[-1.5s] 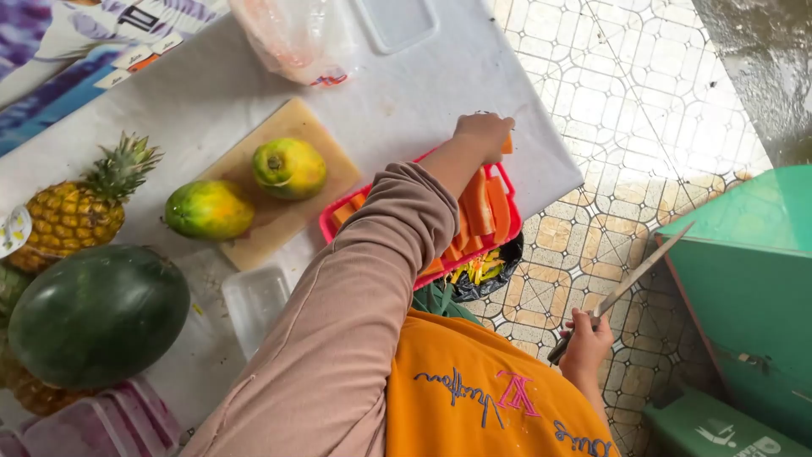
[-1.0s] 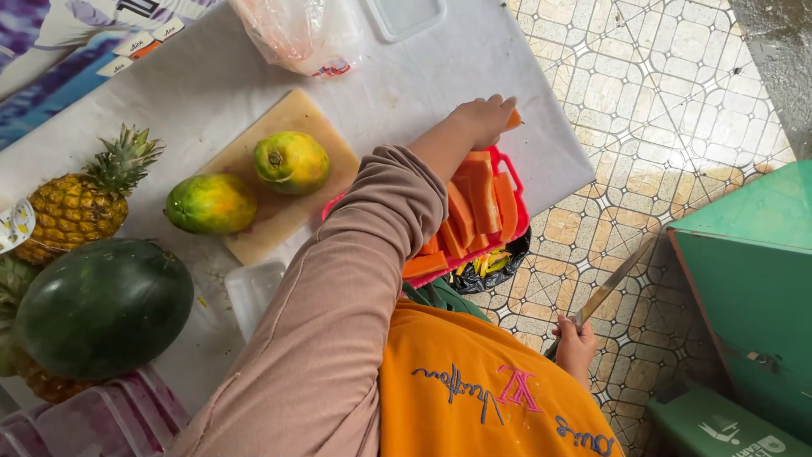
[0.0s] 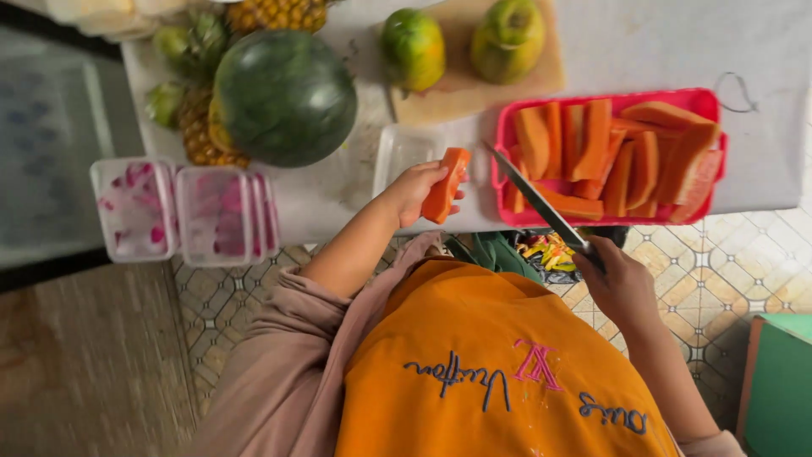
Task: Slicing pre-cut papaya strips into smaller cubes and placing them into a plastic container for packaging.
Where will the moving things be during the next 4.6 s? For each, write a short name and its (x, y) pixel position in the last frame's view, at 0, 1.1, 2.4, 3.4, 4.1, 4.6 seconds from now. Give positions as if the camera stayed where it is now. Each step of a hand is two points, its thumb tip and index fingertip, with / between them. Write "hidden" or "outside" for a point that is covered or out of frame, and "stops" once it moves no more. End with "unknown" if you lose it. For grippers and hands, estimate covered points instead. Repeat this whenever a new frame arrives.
large kitchen knife with black handle: (543, 208) (454, 213) (457, 225) (464, 146) (420, 145) (507, 142)
clear plastic container: (409, 155) (409, 155) (409, 155) (413, 174) (394, 180) (441, 194)
clear plastic container: (409, 159) (409, 159) (409, 159) (414, 177) (391, 182) (397, 178)
orange papaya strip: (445, 185) (291, 223) (296, 218) (288, 243) stops
left hand: (446, 169)/(454, 164) (396, 173)/(406, 172) (402, 163)/(421, 170) (386, 175)/(381, 171) (362, 194)/(357, 192) (415, 199)/(411, 190)
right hand: (575, 259)/(587, 242) (496, 254)/(503, 239) (497, 259)/(503, 247) (442, 209)/(447, 196) (427, 215)/(438, 201) (473, 224)/(478, 215)

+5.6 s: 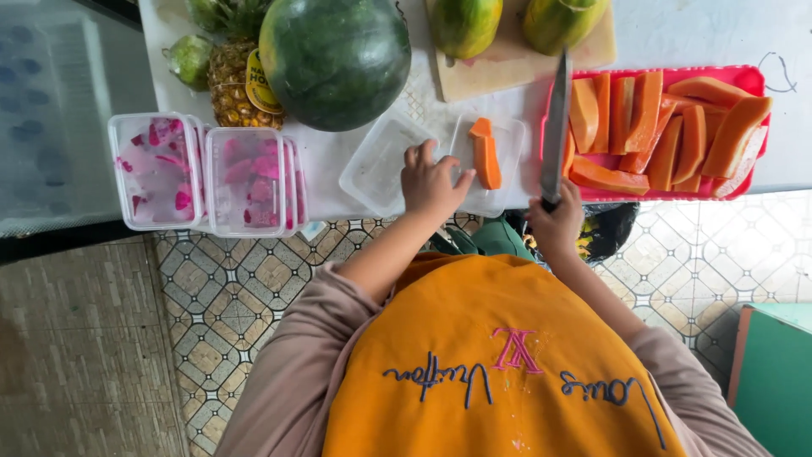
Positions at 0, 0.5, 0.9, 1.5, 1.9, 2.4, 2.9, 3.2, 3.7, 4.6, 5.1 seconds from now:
large kitchen knife with black handle: (554, 133) (651, 198) (668, 200) (720, 260) (772, 273) (794, 265) (776, 242) (688, 201) (563, 194) (522, 207) (514, 205)
orange papaya strip: (609, 178) (609, 178) (609, 178) (609, 178) (609, 178) (620, 191) (646, 164) (544, 130) (471, 176) (450, 187) (449, 190)
left hand: (468, 174)/(453, 167) (482, 170)/(471, 164) (468, 172)/(464, 157) (498, 144)/(495, 130) (581, 194)/(608, 176) (603, 207)/(607, 181) (647, 183)/(636, 164) (536, 102)/(559, 124) (474, 156)/(487, 163) (448, 171)/(455, 175) (448, 174)/(454, 186)
right hand: (531, 203)/(542, 189) (591, 250)/(599, 256) (609, 254)/(614, 261) (641, 295)/(650, 292) (686, 303)/(695, 303) (718, 306)/(727, 306) (711, 288)/(719, 287) (664, 256)/(678, 261) (599, 236)/(606, 218) (573, 249)/(575, 229) (565, 250)/(565, 229)

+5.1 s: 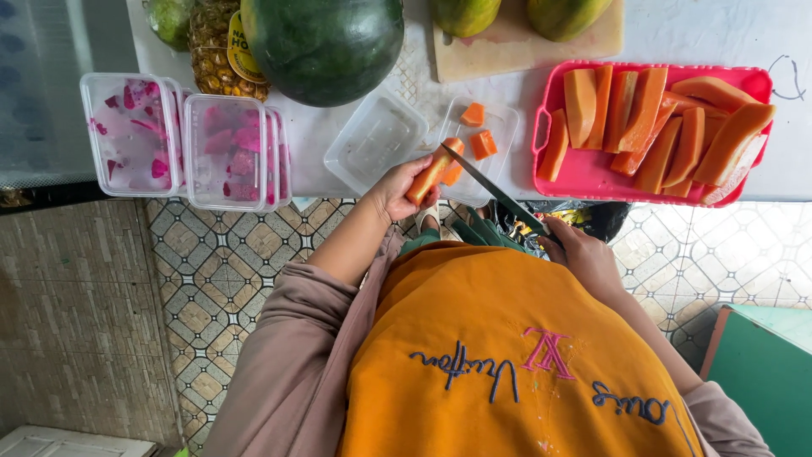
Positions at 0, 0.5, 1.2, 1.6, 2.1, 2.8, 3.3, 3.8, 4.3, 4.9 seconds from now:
large kitchen knife with black handle: (497, 193) (500, 202) (502, 202) (509, 219) (518, 209) (508, 220) (507, 232) (561, 231) (662, 254) (650, 274)
orange papaya strip: (434, 171) (438, 171) (438, 172) (447, 183) (448, 188) (452, 181) (455, 185) (463, 185) hidden hidden
orange papaya strip: (553, 145) (553, 145) (553, 145) (553, 145) (553, 145) (553, 145) (553, 145) (553, 145) (544, 165) (556, 168)
left hand: (435, 155)/(440, 167) (438, 154)/(441, 172) (441, 145)/(448, 164) (444, 158)/(455, 179) (453, 158)/(462, 180) (451, 151)/(461, 175) (436, 156)/(460, 180) (474, 188)/(448, 160) (550, 162)/(550, 163) (542, 162)/(574, 176)
right hand: (544, 242)/(546, 221) (537, 243)/(539, 223) (550, 251)/(552, 230) (547, 258)/(548, 240) (557, 255)/(559, 237) (554, 266)/(554, 248) (546, 273)/(543, 251) (589, 275)/(591, 260) (644, 311)/(636, 313) (631, 329)/(638, 316)

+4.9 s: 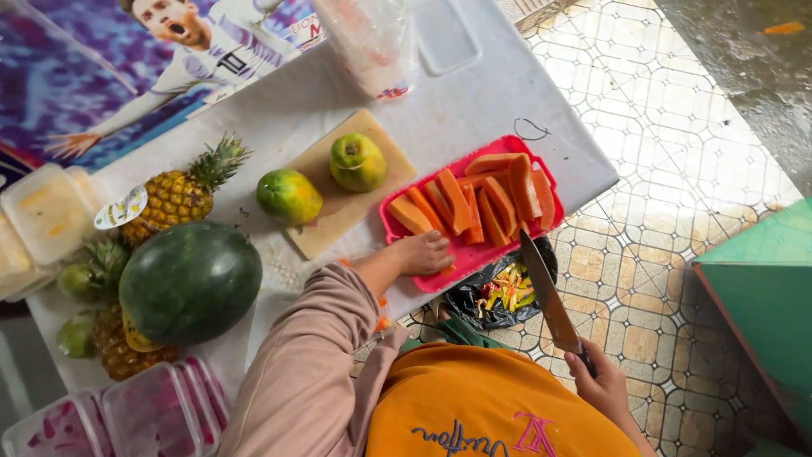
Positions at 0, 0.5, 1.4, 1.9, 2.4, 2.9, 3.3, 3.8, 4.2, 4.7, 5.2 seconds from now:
large kitchen knife with black handle: (552, 301) (545, 300) (418, 320) (418, 330) (425, 319) (418, 340) (423, 333) (418, 335) (420, 339) (425, 335) (460, 308)
orange papaya strip: (439, 260) (446, 247) (357, 333) (360, 340) (356, 346) (351, 337) (349, 334) (358, 335) (362, 344) (361, 342) (362, 335)
left hand: (425, 263)/(455, 258) (448, 240)/(441, 225) (362, 329)/(356, 314) (365, 334)/(362, 320) (356, 332)/(358, 320) (329, 314)/(354, 314) (333, 317)/(349, 316) (347, 313)/(364, 316) (361, 317)/(368, 317) (359, 315)/(366, 317) (367, 323)/(370, 320)
right hand: (570, 357)/(571, 341) (565, 353)/(564, 344) (471, 335)/(465, 318) (472, 345)/(465, 327) (477, 338)/(469, 319) (468, 350)/(458, 332) (473, 348)/(465, 329) (469, 348)/(460, 330) (465, 350)/(457, 331) (468, 346)/(462, 329) (505, 334)/(500, 315)

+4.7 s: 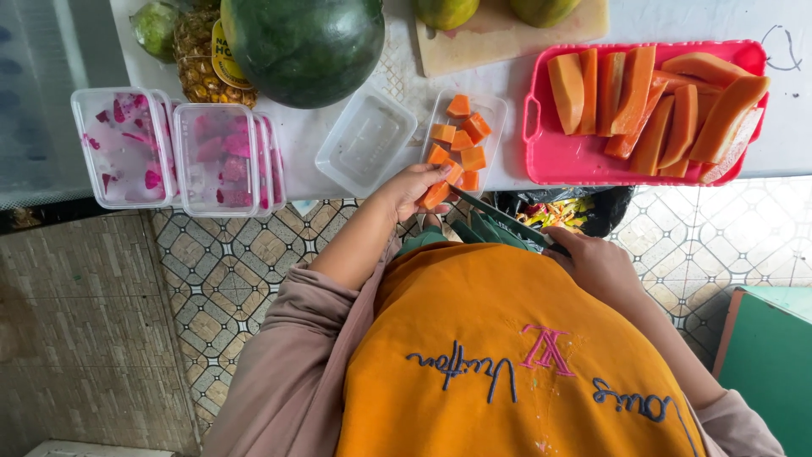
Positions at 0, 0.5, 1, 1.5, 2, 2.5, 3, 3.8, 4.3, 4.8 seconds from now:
large kitchen knife with black handle: (507, 221) (561, 213) (602, 207) (618, 216) (606, 191) (616, 194) outside (788, 72) stops
left hand: (452, 167)/(449, 173) (453, 179)/(454, 178) (472, 114)/(512, 105) (479, 115)/(488, 109) (448, 183)/(457, 156) (446, 154)/(454, 147) (417, 187)/(412, 179) (415, 183)/(414, 178) (456, 198)/(447, 196) (427, 185)/(414, 165)
right hand: (550, 254)/(550, 234) (599, 262)/(600, 241) (624, 269)/(634, 245) (628, 275)/(638, 260) (621, 252)/(623, 238) (627, 256)/(635, 242) (767, 236)/(788, 212) outside outside outside

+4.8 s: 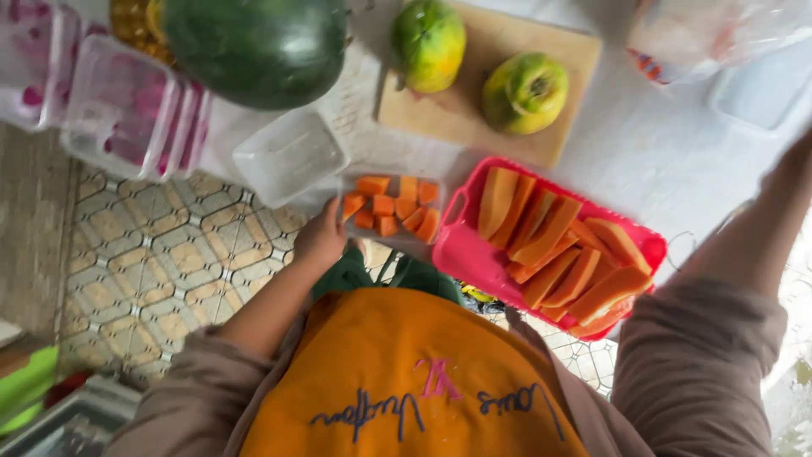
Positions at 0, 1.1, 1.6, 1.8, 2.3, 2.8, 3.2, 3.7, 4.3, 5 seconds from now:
clear plastic container: (391, 208) (384, 209) (394, 209) (392, 208) (399, 210) (388, 213) (313, 230) (92, 132) (100, 106) (100, 106)
clear plastic container: (291, 156) (291, 156) (291, 156) (291, 156) (291, 156) (291, 156) (291, 156) (291, 156) (291, 156) (352, 179)
clear plastic lid: hidden (375, 211) (391, 207) (388, 206) (396, 208) (385, 211) (308, 229) (91, 129) (99, 103) (99, 103)
left hand: (340, 223)/(339, 196) (346, 213)/(345, 202) (352, 225)/(351, 219) (352, 198)/(351, 192) (363, 173)/(363, 175) (357, 182)/(361, 199) (273, 215)/(288, 213) (58, 176)/(94, 183) (251, 184)/(228, 171) (351, 176)/(341, 147)
right hand: outside (392, 258)/(386, 196) (372, 254)/(379, 192) (377, 253)/(376, 182) (366, 248)/(362, 189) (368, 252)/(359, 198) (321, 267)/(306, 215) (392, 214)/(390, 190) (480, 244)/(492, 228) (655, 334)/(697, 335)

